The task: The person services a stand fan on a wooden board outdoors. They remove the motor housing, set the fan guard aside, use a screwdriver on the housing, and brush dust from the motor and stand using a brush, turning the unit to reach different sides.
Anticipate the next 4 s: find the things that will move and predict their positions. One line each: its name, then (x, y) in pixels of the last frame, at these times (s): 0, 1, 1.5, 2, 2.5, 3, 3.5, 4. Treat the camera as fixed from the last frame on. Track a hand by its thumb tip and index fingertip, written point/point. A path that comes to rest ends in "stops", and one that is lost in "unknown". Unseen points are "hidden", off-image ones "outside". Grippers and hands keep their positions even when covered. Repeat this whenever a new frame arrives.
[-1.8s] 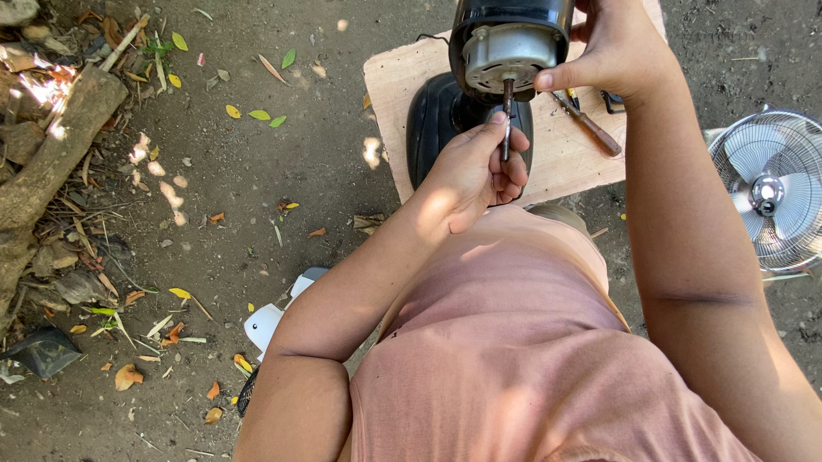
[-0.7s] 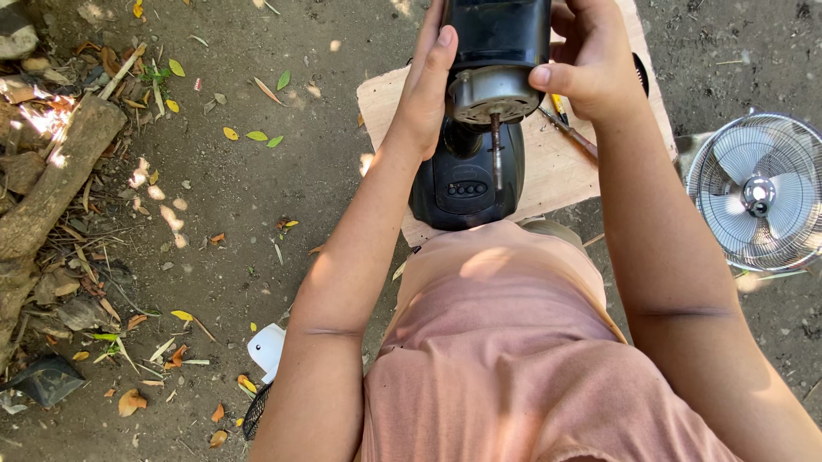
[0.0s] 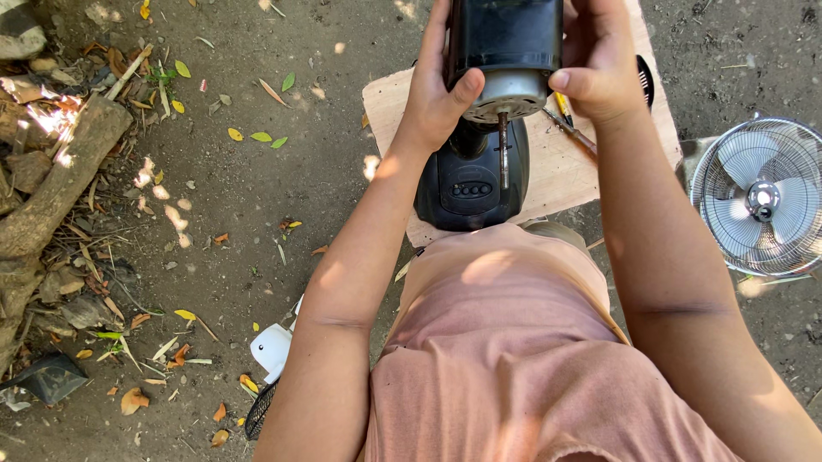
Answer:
black stand fan with exposed motor: (488, 109) (500, 120) (503, 126) (510, 129) (518, 136) (524, 136) (526, 127) (518, 124)
left hand: (472, 90)/outside (486, 117)/(457, 14) (484, 109)/(464, 19) (482, 113)/(466, 17) (492, 120)/(481, 29) (503, 111)/(498, 27) (526, 99)/(499, 16) (506, 84)/(490, 17)
right hand: (554, 88)/outside (576, 116)/outside (580, 114)/(588, 10) (584, 113)/(602, 6) (609, 139)/outside (599, 156)/(621, 9) (610, 123)/(604, 9) (610, 113)/(592, 9)

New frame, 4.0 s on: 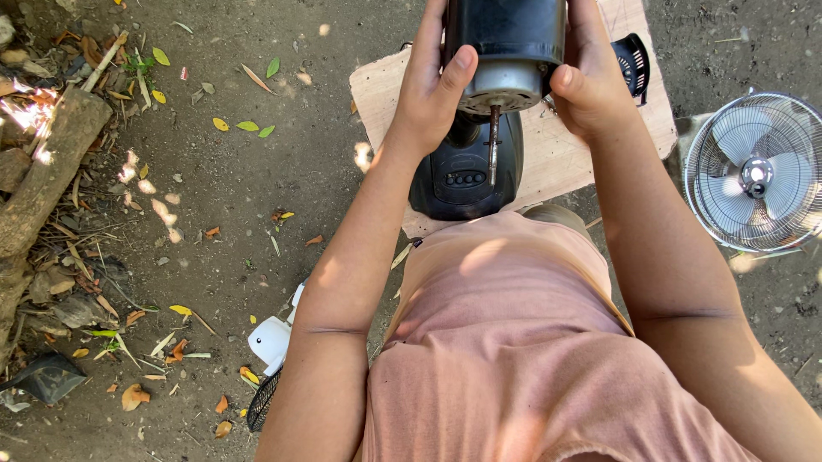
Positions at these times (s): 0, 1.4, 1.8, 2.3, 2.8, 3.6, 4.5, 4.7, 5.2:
black stand fan with exposed motor: (485, 103) (452, 96) (454, 94) (455, 90) (458, 77) (490, 55) stops
yellow-handled paintbrush: (531, 79) (531, 79) (531, 79) (531, 79) (548, 43) outside (625, 98) (627, 96) (651, 89)
brown-handled screwdriver: (552, 105) (552, 105) (552, 105) (552, 105) (552, 105) (552, 105) (552, 105) (559, 90) (582, 70)
left hand: (468, 63)/outside (424, 42)/outside (428, 27)/outside (421, 45)/outside (394, 90)/outside (429, 67)/outside (423, 70)/outside (422, 66)/outside (419, 73)/outside
right hand: (571, 86)/outside (526, 53)/outside (534, 42)/outside (580, 60)/(575, 16) (543, 94)/(544, 79) (564, 7)/outside (587, 147)/(600, 119) (583, 142)/(599, 115) (592, 134)/(606, 118)

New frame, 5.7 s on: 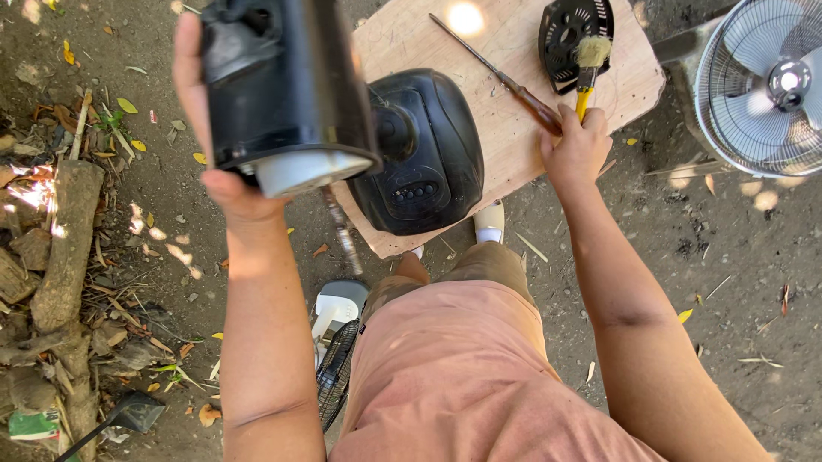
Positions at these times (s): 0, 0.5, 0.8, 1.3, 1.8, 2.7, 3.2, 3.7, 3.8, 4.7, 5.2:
black stand fan with exposed motor: (340, 128) (266, 149) (243, 174) (233, 185) (297, 143) (335, 125) (351, 119) (375, 163) (384, 159) (390, 134) (364, 132)
yellow-handled paintbrush: (586, 90) (514, 140) (480, 155) (438, 160) (474, 150) (494, 54) (398, 52) (401, 121) (407, 117) (465, 79) (500, 56)
left hand: (213, 193)/(193, 27) (28, 249)/(41, 135) outside/(4, 172) outside (179, 206)/(144, 64) (234, 159)/(187, 31) (256, 126)/(209, 19) (226, 49)/(239, 4) (238, 43)/outside (260, 22)/outside (271, 34)/outside
right hand: (541, 132)/(558, 103) (483, 172)/(490, 150) (458, 183)/(455, 182) (417, 177)/(424, 184) (451, 176)/(457, 159) (480, 84)/(489, 83) (374, 160)/(373, 101) (363, 179)/(387, 124) (371, 175)/(395, 137) (394, 172)/(414, 132) (509, 117)/(483, 81)

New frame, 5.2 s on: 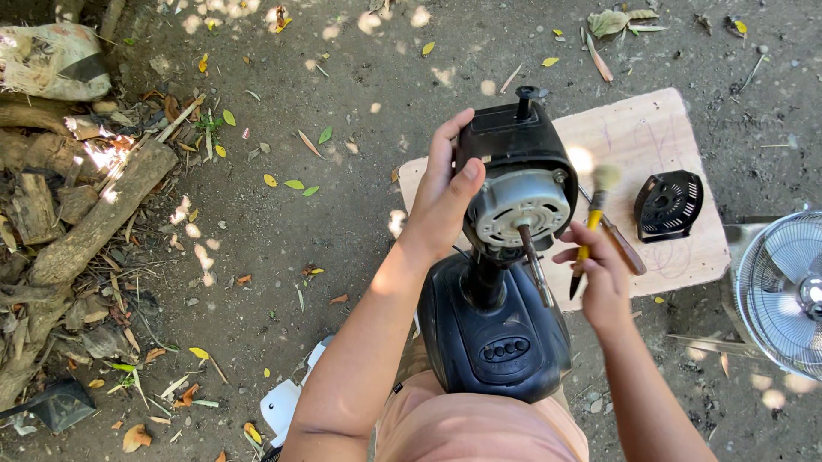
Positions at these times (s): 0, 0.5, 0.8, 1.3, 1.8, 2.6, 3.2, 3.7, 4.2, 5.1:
black stand fan with exposed motor: (498, 250) (501, 251) (499, 244) (498, 248) (500, 246) (500, 248) (492, 251) (485, 255) (485, 258) (488, 265)
yellow-handled paintbrush: (595, 218) (725, 229) (651, 236) (535, 244) (596, 222) (624, 220) (607, 240) (532, 298) (542, 304) (514, 307)
left hand: (473, 165)/(469, 115) (480, 154)/(475, 110) (485, 135)/(474, 97) (468, 127)/(471, 90) (483, 129)/(482, 93) (493, 141)/(479, 98) (466, 142)/(461, 105) (450, 152)/(449, 111) (462, 162)/(460, 131) (483, 175)/(479, 146)
right hand: (587, 266)/(571, 229) (711, 280)/(719, 270) (657, 278)/(681, 266) (557, 278)/(566, 269) (603, 257)/(622, 246) (606, 246)/(622, 237) (615, 267)/(622, 264) (533, 309)/(539, 304) (533, 313)/(539, 313) (517, 327)/(520, 327)

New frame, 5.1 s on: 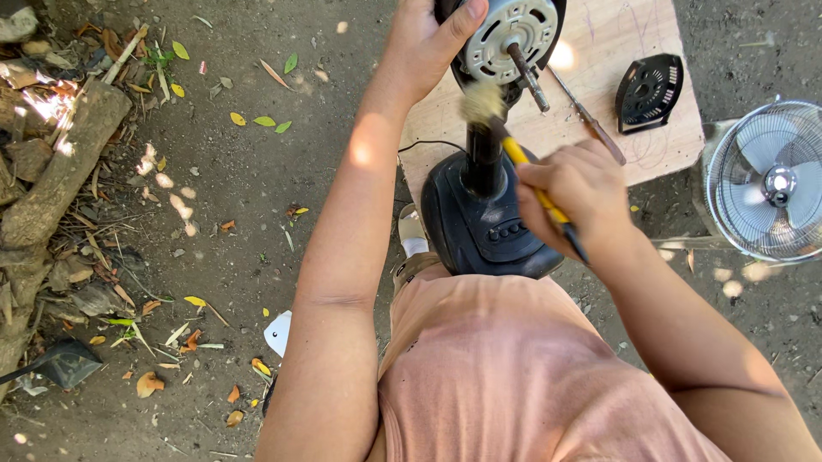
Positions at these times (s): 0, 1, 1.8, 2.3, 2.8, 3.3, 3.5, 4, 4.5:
black stand fan with exposed motor: (487, 135) (484, 134) (488, 130) (489, 121) (489, 133) (487, 134) (477, 134) (485, 140) (491, 190)
yellow-handled paintbrush: (520, 160) (549, 159) (555, 137) (676, 194) (713, 384) (564, 114) (494, 112) (498, 103) (506, 143)
left hand: (480, 16)/outside (478, 15)/outside (472, 15)/outside (456, 24)/outside (439, 31)/outside (437, 24)/outside (434, 17)/outside (400, 24)/outside (408, 129)/outside
right hand: (523, 183)/(528, 178) (545, 172)/(549, 174) (563, 163)/(572, 155) (663, 219)/(659, 198) (768, 452)/(732, 404) (526, 151)/(547, 132) (451, 146)/(492, 116) (462, 145)/(495, 103) (472, 189)/(499, 145)

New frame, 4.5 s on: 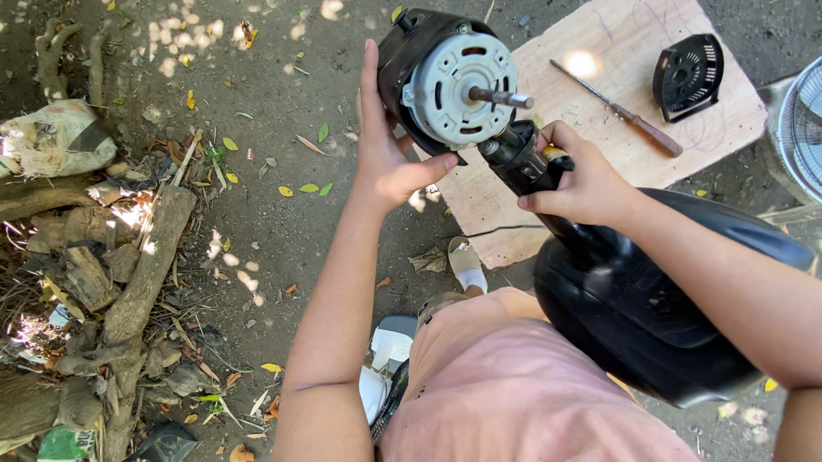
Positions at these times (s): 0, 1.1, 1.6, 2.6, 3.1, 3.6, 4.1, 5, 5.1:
black stand fan with exposed motor: (546, 199) (589, 227) (611, 235) (602, 204) (541, 203) (533, 206) (536, 210) stops
yellow-handled paintbrush: (550, 151) (587, 174) (613, 188) (598, 126) (539, 132) (490, 153) (492, 161) (544, 130) (543, 131)
left hand: (453, 160)/(361, 46) (479, 167)/(410, 51) (484, 193)/(387, 68) (511, 159)/(410, 118) (430, 45)/(423, 23) (417, 26)/(434, 11) (404, 28)/(432, 17) (514, 105)/(524, 106) (523, 111)/(528, 112)
right hand: (525, 204)/(542, 155) (559, 221)/(566, 169) (585, 245)/(569, 186) (573, 185)/(546, 152) (527, 164)/(503, 149) (525, 160)/(502, 140) (525, 169)/(505, 145) (524, 165)/(502, 146) (521, 162)/(505, 151)

